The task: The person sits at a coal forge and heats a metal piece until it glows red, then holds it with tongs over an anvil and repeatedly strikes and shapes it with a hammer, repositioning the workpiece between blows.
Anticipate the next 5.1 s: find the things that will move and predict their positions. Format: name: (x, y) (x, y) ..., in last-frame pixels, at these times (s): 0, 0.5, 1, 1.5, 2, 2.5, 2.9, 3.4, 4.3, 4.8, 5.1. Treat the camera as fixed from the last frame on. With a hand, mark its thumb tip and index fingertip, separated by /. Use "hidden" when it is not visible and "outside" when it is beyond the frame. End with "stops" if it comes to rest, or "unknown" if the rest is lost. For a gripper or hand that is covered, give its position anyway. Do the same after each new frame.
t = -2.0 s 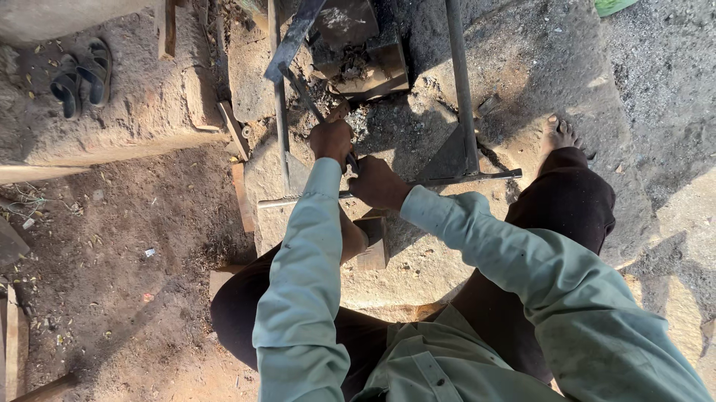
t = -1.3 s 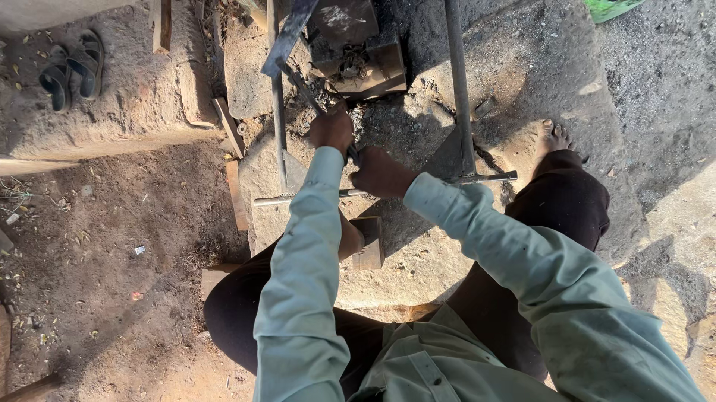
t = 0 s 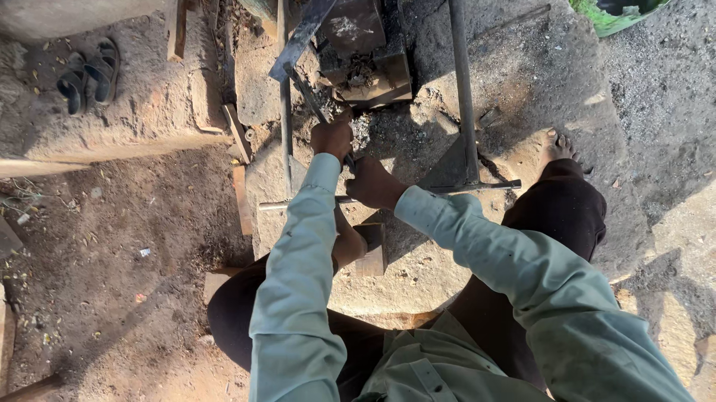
long iron tongs: (317, 111) (317, 122) (321, 129) (329, 120) (347, 108) (356, 96) (362, 90) (350, 108) (332, 127) (325, 137) (335, 149)
dark curved sickle blade: (305, 29) (312, 40) (320, 43) (328, 33) (336, 22) (334, 19) (331, 21) (325, 37) (326, 39) (329, 45) (342, 54)
left hand: (349, 113)/(334, 133) (349, 148)/(341, 146) (352, 153)/(351, 162) (361, 147)/(359, 159) (374, 123)/(367, 133) (379, 112)/(376, 117) (389, 94)/(382, 111) (376, 118)/(372, 130) (353, 153)/(351, 152) (354, 161)/(354, 168) (364, 176)/(360, 182)
right hand: (343, 181)/(349, 173) (342, 201)/(354, 198) (337, 208)/(348, 203) (351, 199)/(361, 200) (374, 181)/(388, 183) (391, 165)/(404, 168) (403, 156)/(415, 154) (391, 179)/(405, 179) (359, 206)/(370, 204) (339, 219)/(348, 209) (346, 230)/(358, 216)

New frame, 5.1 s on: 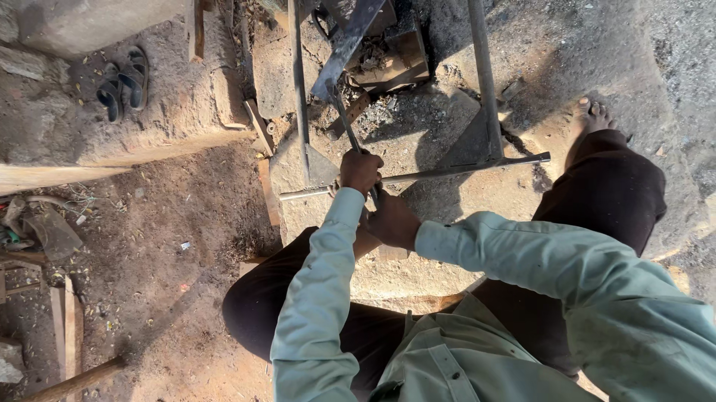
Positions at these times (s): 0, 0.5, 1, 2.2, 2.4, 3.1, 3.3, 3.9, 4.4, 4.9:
long iron tongs: (351, 136) (403, 163) (479, 130) (433, 68) (416, 62) (406, 61) (417, 68) (455, 96) (486, 114) (466, 80)
dark curved sickle blade: (351, 37) (388, 34) (424, 1) outside outside outside outside outside (417, 17) outside
left hand: (382, 161)/(378, 168) (423, 161)/(431, 161) (496, 139)/(511, 153) (419, 83)/(427, 90) (429, 80)/(430, 89) (417, 77)/(421, 80) (429, 89)/(429, 99) (476, 114)/(471, 134) (511, 134)/(508, 148) (486, 95)/(489, 104)
right hand: (366, 216)/(377, 202) (432, 234)/(425, 231) (470, 205)/(474, 203) (428, 109)/(420, 97) (409, 111)/(410, 98) (401, 113)/(403, 101) (411, 123)/(412, 114) (456, 154)/(455, 144) (496, 175)/(500, 175) (480, 139)/(475, 133)

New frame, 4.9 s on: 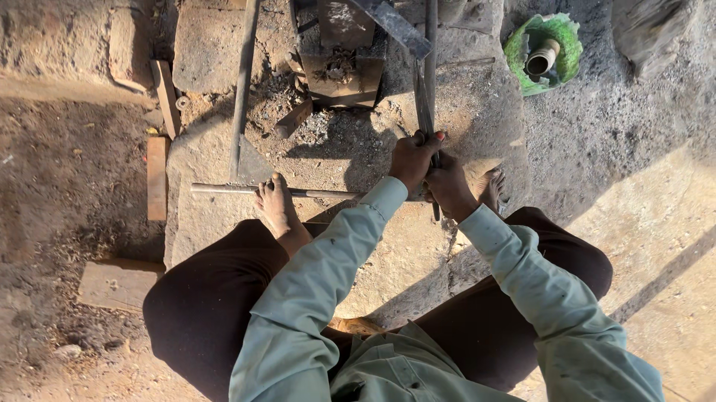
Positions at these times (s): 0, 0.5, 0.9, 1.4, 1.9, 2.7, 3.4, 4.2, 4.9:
long iron tongs: (426, 118) (414, 114) (427, 121) (426, 123) (437, 135) (467, 151) (476, 119) (541, 103) (519, 125)
dark curved sickle blade: (384, 16) (379, 16) (387, 20) (388, 24) (385, 33) (440, 21) (475, 70) (474, 64) (472, 65)
left hand: (441, 136)/(438, 145) (431, 135)/(426, 146) (441, 142)/(435, 155) (443, 142)/(433, 160) (458, 152)/(449, 165) (409, 223)/(398, 207) (354, 296)/(357, 262) outside/(537, 401) (429, 62)/(424, 45)
right hand: (426, 173)/(422, 167) (417, 171)/(414, 165) (423, 176)/(422, 169) (424, 179)/(422, 171) (441, 191)/(441, 188) (449, 181)/(453, 168) (462, 127)/(465, 129) (529, 96)/(519, 111) (498, 134)/(505, 125)

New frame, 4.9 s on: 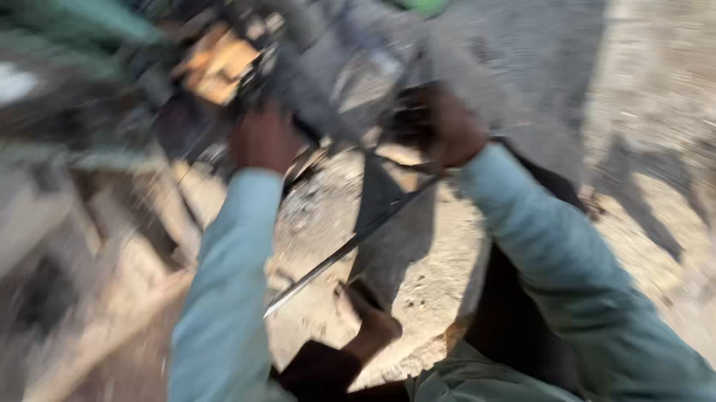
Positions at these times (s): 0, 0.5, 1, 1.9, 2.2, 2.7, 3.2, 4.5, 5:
long iron tongs: (409, 89) (410, 70) (380, 93) (374, 93) (373, 88) (375, 93) (376, 98) outside (415, 5)
left hand: (290, 119)/(273, 111) outside outside (151, 24)/(127, 1) (142, 21)/outside (141, 29)/outside (142, 33)/(119, 8) unknown
right hand: (398, 116)/(400, 99) (413, 110)/(400, 91) (388, 153)/(363, 130) (378, 128)/(364, 131) (375, 122)/(360, 131) (370, 147)/(359, 138) (367, 154)/(361, 158) outside unknown

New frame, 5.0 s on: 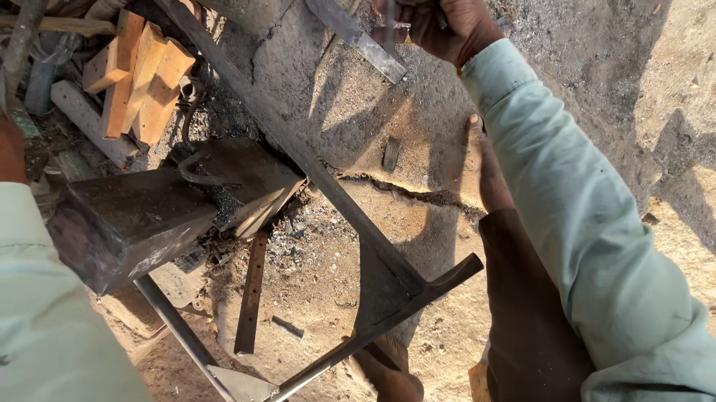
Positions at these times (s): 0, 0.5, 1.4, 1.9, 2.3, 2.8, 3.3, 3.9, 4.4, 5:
long iron tongs: (424, 6) (442, 21) (229, 322) (197, 273) (264, 245) (275, 243) (265, 273) (267, 273) (265, 264) (238, 282)
red-hot curved sickle blade: outside (428, 15) (87, 319) (60, 293) (114, 246) (132, 234) (125, 262) (128, 251) (101, 246) (126, 265)

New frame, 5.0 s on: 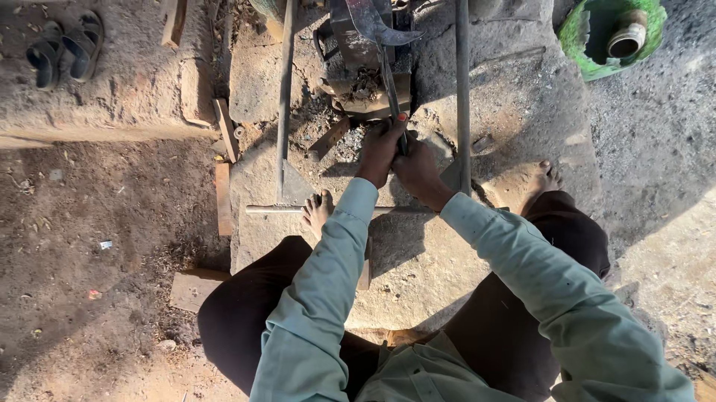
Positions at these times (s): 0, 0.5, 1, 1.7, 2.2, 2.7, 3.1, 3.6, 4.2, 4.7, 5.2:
long iron tongs: (392, 96) (387, 99) (379, 97) (365, 96) (367, 100) (372, 114) (376, 120) (384, 133) (379, 121) (372, 109) (366, 100)
red-hot curved sickle blade: (368, 21) (364, 28) (356, 27) (345, 24) (350, 30) (351, 42) (354, 51) (357, 61) (352, 51) (349, 42) (343, 38)
left hand: (403, 118)/(405, 129) (397, 122)/(401, 133) (389, 119)/(395, 124) (375, 116)/(378, 128) (377, 120)/(379, 130) (384, 134)/(389, 145) (389, 142)/(394, 154) (397, 152)/(399, 165) (393, 140)/(396, 153) (385, 126)/(388, 141) (381, 114)/(385, 126)
right hand: (394, 157)/(394, 146) (388, 161)/(386, 149) (381, 162)/(377, 139) (365, 155)/(364, 147) (363, 162)/(360, 149) (373, 175)/(371, 160) (379, 185)/(376, 175) (387, 199)/(380, 187) (386, 185)/(384, 183) (374, 172)/(373, 167) (373, 157)/(369, 151)

